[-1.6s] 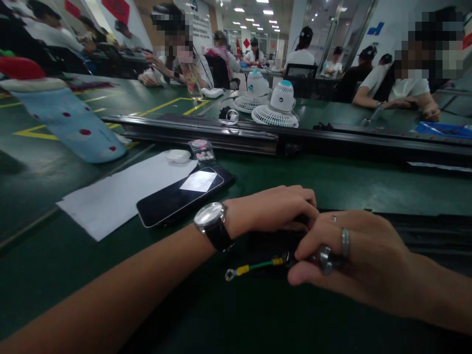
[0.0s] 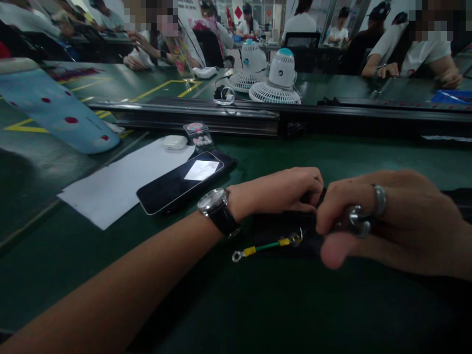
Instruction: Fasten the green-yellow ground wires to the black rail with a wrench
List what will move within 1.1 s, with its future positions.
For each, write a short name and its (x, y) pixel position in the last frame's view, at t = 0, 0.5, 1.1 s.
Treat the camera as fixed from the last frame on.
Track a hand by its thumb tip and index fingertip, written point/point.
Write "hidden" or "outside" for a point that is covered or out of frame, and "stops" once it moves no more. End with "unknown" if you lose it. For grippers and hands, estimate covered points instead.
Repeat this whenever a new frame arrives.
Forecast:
silver open-end wrench: (353, 221) (339, 229) (358, 217)
right hand: (313, 263)/(328, 243) (304, 261)/(320, 245) (329, 257)/(333, 241)

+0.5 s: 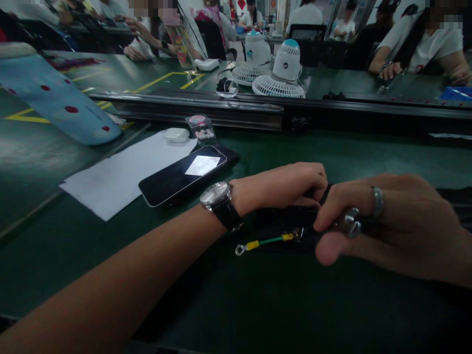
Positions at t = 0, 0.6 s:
silver open-end wrench: (347, 223) (369, 211)
right hand: (311, 255)/(326, 239) (338, 251)/(340, 235)

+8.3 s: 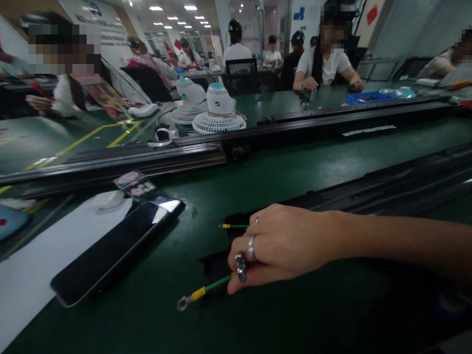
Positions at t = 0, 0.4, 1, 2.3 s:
silver open-end wrench: (240, 267) (250, 240) (263, 262) (257, 270)
right hand: (228, 302)/(239, 275) (234, 281)/(243, 263) (239, 295)/(249, 283) (232, 300)/(245, 290)

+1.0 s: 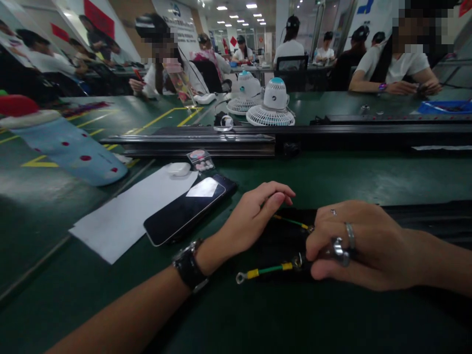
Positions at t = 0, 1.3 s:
left hand: (287, 195)/(295, 198) (291, 206)/(306, 214)

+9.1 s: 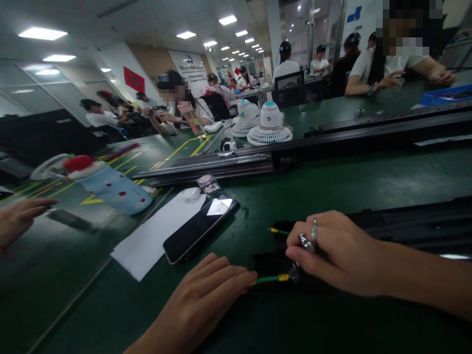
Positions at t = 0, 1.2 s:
silver open-end wrench: (305, 245) (308, 236)
green-yellow ground wire with ring terminals: (267, 279) (239, 263)
left hand: (239, 289)/(260, 281) (224, 277)/(232, 265)
right hand: (288, 251)/(296, 261) (291, 241)/(301, 257)

